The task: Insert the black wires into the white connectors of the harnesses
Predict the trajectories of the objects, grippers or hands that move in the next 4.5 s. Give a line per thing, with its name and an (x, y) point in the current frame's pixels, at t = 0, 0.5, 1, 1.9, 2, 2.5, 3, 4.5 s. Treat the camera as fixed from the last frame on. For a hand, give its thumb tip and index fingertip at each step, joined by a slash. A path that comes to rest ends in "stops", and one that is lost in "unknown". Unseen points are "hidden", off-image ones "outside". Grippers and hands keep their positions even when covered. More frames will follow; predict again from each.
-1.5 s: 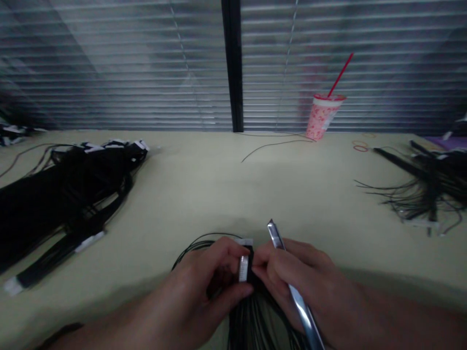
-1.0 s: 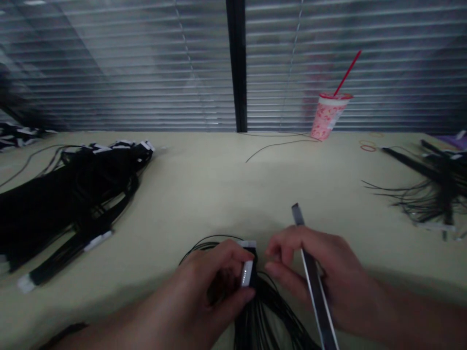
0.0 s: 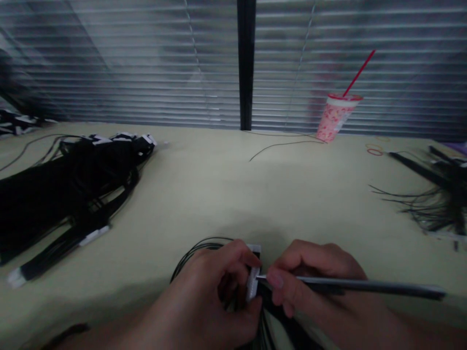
black wire harness with white connectors: (257, 297) (257, 295) (258, 296) (257, 287) (256, 288) (255, 293) (254, 295) (257, 299)
silver utility knife: (350, 286) (350, 286) (345, 291) (338, 266) (339, 268) (348, 296) (340, 287) (306, 251)
left hand: (253, 295)/(262, 285) (249, 298)/(262, 281) (251, 294)/(258, 284) (245, 296)/(251, 286) (245, 296)/(250, 288) (245, 294)/(255, 287) (245, 296)/(245, 293) (245, 298)/(251, 288)
right hand: (273, 275)/(279, 294) (272, 270)/(271, 294) (255, 282)/(272, 300) (267, 268)/(260, 276) (271, 274)/(259, 268) (274, 286)/(264, 283) (271, 286)/(261, 274) (264, 280)/(248, 282)

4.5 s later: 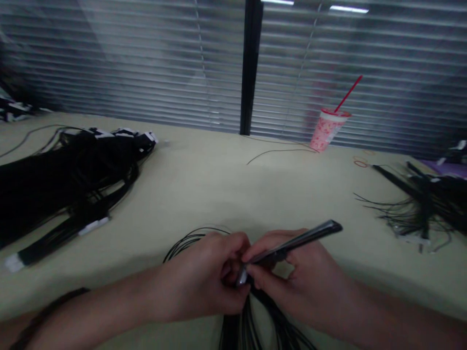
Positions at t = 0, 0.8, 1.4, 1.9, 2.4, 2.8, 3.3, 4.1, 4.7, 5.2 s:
silver utility knife: (293, 245) (287, 238) (294, 237) (297, 241) (296, 238) (287, 237) (288, 250) (297, 283) (290, 286) (291, 287)
left hand: (237, 289)/(243, 280) (241, 290)/(244, 281) (242, 288)/(242, 277) (241, 288)/(242, 276) (242, 290)/(242, 276) (239, 285)/(241, 275) (241, 286)/(243, 277) (243, 282)/(244, 268) (244, 278)/(240, 278) (246, 284)/(246, 278)
right hand: (256, 270)/(242, 270) (249, 267)/(239, 270) (255, 264)/(246, 263) (255, 265)/(247, 264) (255, 264)/(247, 263) (252, 265)/(243, 266) (250, 268)/(241, 271) (263, 272)/(270, 268) (266, 277)/(274, 284) (267, 276)/(277, 286)

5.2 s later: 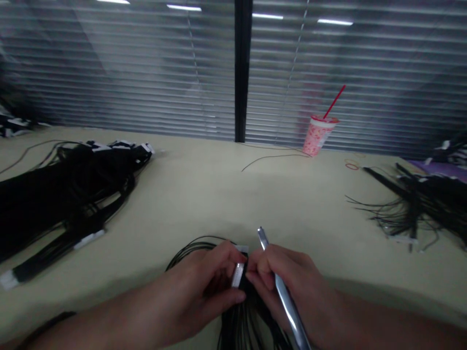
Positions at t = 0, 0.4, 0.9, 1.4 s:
black wire harness with white connectors: (242, 294) (242, 293) (241, 295) (232, 282)
silver utility knife: (283, 292) (282, 291) (282, 297) (279, 228)
left hand: (240, 291)/(240, 285) (243, 295)/(241, 288) (237, 292)/(237, 288) (232, 275)/(223, 264)
right hand: (261, 282)/(269, 291) (258, 279)/(267, 291) (257, 303)/(269, 305) (285, 247)/(274, 196)

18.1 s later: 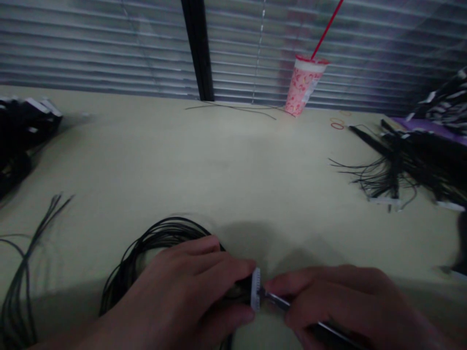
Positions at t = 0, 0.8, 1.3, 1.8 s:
silver utility knife: (325, 331) (362, 316) (366, 315) (363, 313)
right hand: (299, 346)/(293, 348) (290, 305)/(287, 316) (285, 302)/(281, 315) (285, 304)/(284, 316)

